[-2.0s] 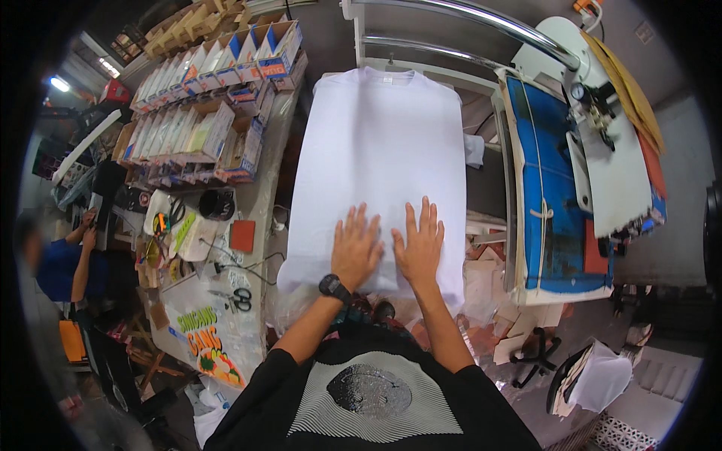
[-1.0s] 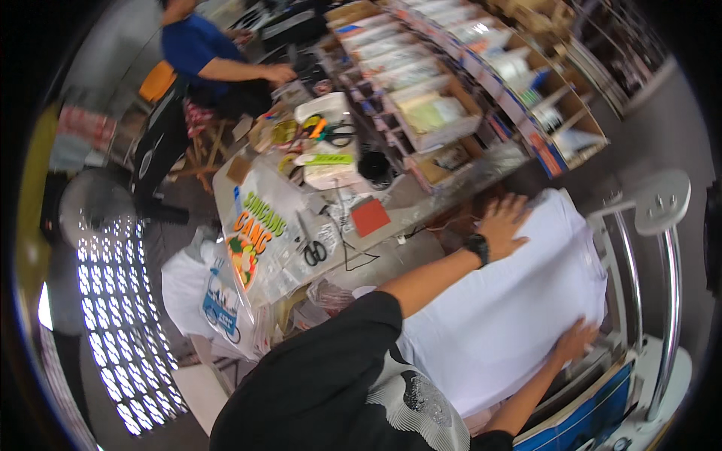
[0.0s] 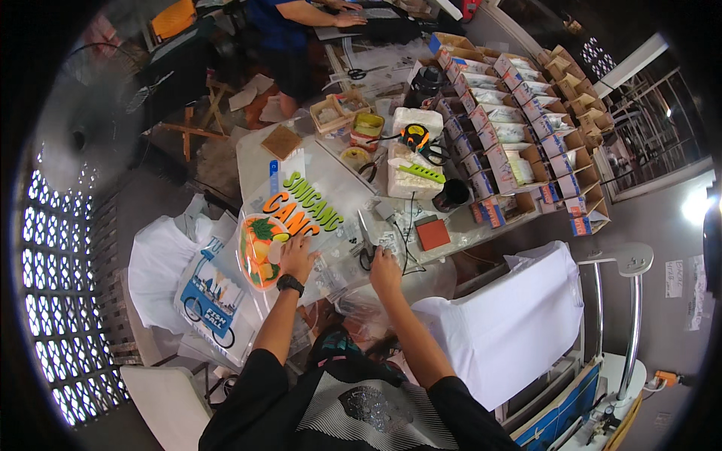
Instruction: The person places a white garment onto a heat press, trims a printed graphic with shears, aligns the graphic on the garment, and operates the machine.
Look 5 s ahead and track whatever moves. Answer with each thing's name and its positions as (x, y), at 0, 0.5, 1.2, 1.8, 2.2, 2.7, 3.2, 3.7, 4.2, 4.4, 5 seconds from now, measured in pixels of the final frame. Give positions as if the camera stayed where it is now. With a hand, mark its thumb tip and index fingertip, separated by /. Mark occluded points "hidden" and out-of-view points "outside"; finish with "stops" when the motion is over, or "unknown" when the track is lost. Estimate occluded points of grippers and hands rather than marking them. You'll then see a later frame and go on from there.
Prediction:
Sinigang Gang printed transfer sheet: (284, 225) (270, 190) (541, 394) (541, 333) (526, 301) (546, 301) (519, 325) stops
black-handled shears: (368, 245) (373, 236) (481, 418) (459, 406) (471, 403) (470, 394) (464, 390) stops
left hand: (315, 254)/(308, 239) (260, 220)/(258, 218) (554, 364)/(557, 369) (512, 326)/(525, 309) (501, 280)/(504, 272) (525, 326)/(533, 319) (473, 357)/(490, 349) (484, 361)/(505, 340) (484, 366)/(505, 343) stops
right hand: (374, 262)/(380, 248) (373, 258)/(382, 248) (466, 417)/(481, 414) (444, 404)/(452, 400) (454, 404)/(460, 399) (456, 396)/(460, 386) (455, 391)/(451, 382) (451, 389)/(449, 384) (449, 389)/(446, 383) (449, 389)/(447, 383) (450, 389)/(458, 384)

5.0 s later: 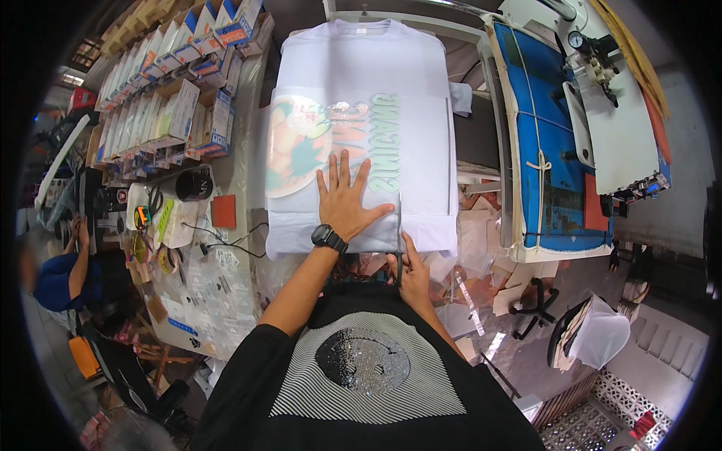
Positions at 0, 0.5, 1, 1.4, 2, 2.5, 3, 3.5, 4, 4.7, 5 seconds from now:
Sinigang Gang printed transfer sheet: (334, 142) hidden hidden hidden hidden (335, 141) (335, 143) (336, 145) (341, 157) (316, 137) (316, 138)
black-handled shears: (399, 244) (401, 230) (404, 213) (404, 199) (405, 182) (405, 162) (405, 138) (423, 165) (431, 238) (394, 245) (392, 243)
right hand: (389, 257)/(399, 236) (390, 245)/(402, 223) (392, 226)/(404, 205) (394, 210)/(403, 192) (393, 192)/(402, 177) (393, 170)/(403, 156) (394, 142)/(402, 133) (430, 191)/(439, 169) (420, 260)/(431, 242) (382, 257)/(383, 249) (379, 254)/(381, 248)

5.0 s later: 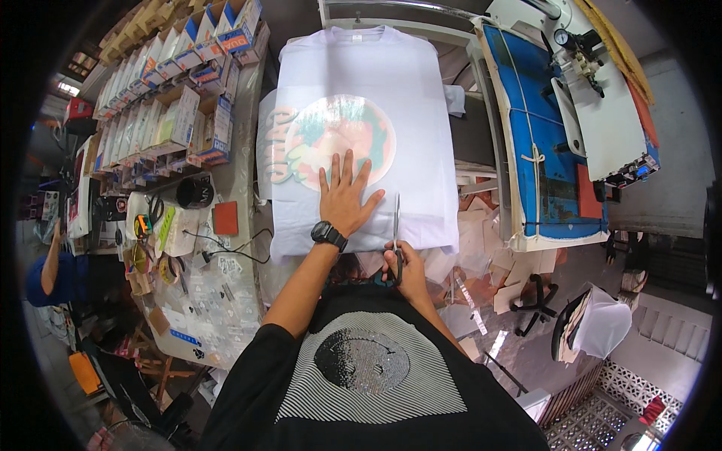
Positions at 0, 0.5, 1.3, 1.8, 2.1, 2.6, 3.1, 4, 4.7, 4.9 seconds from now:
Sinigang Gang printed transfer sheet: (318, 141) (319, 141) (320, 142) (319, 142) (319, 143) (352, 131) (343, 130) stops
black-handled shears: (396, 241) (395, 238) (398, 195) (402, 152) (415, 97) (438, 204) (399, 265) (394, 242) (398, 203) (399, 189)
right hand: (384, 252)/(385, 248) (381, 251)/(385, 244) (383, 203)/(397, 186) (386, 158)/(396, 146) (396, 112)/(410, 102) (430, 232)/(444, 208) (390, 281)/(392, 273) (381, 257)/(391, 240) (384, 212)/(399, 193) (386, 200)/(399, 183)

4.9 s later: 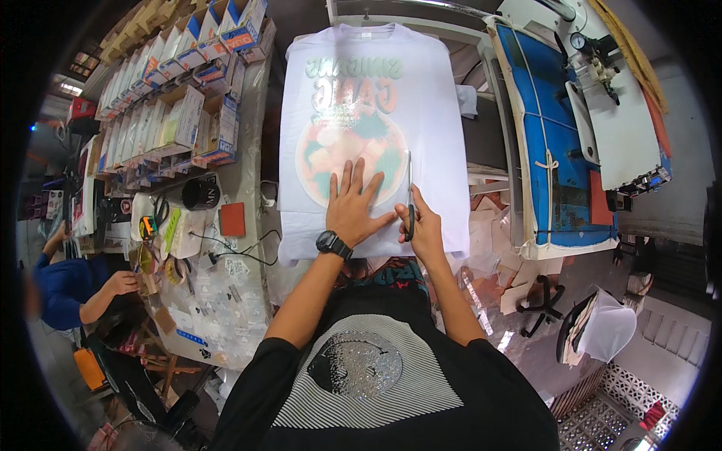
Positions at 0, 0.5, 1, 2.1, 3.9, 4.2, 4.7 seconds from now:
Sinigang Gang printed transfer sheet: (353, 134) (352, 134) (352, 131) (351, 127) (365, 129) stops
black-handled shears: (411, 196) (412, 156) (411, 93) (225, 257) (219, 310) stops
left hand: (394, 213)/(380, 173) (393, 216)/(380, 176) (392, 218)/(378, 179) (248, 269)/(255, 273) (327, 212)/(317, 194) (328, 208)/(319, 193) (326, 216)/(322, 201)
right hand: (396, 205)/(410, 187) (397, 163)/(407, 149) (394, 93)/(408, 88) (325, 236)/(327, 206) (436, 191)/(442, 186) (435, 195)/(442, 188) (428, 210)/(432, 195)

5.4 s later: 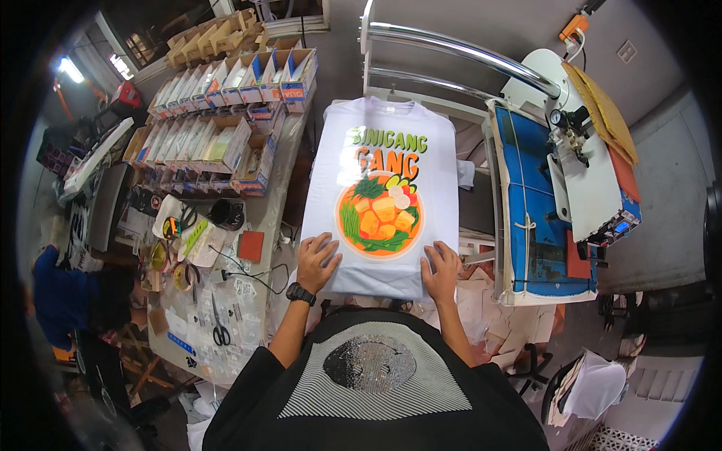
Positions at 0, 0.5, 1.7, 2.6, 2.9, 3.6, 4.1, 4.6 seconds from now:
right hand: (424, 262)/(429, 249) (424, 261)/(429, 249) (465, 253)/(464, 248) (470, 282)/(465, 282) (471, 283)/(466, 283) (475, 259)/(466, 259) (471, 265)/(467, 264) (469, 275)/(464, 274)

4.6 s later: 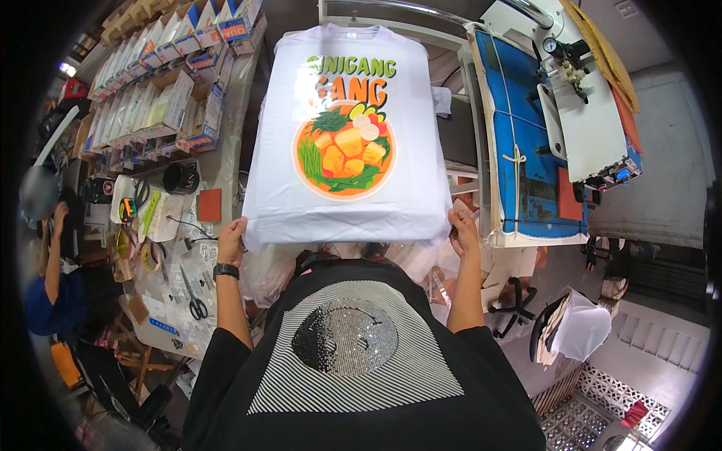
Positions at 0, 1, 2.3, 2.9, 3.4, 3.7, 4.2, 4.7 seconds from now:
Sinigang Gang printed transfer sheet: (345, 124) (345, 124) (345, 92) (344, 101) (346, 113) (348, 118) stops
left hand: (241, 218)/(247, 219) (247, 233)/(250, 232) (312, 59)/(313, 54) (278, 157)/(281, 142) (295, 175)/(295, 157) stops
right hand: (451, 211)/(446, 209) (444, 221)/(441, 221) (393, 61)/(388, 53) (413, 165)/(415, 150) (400, 172)/(404, 155) stops

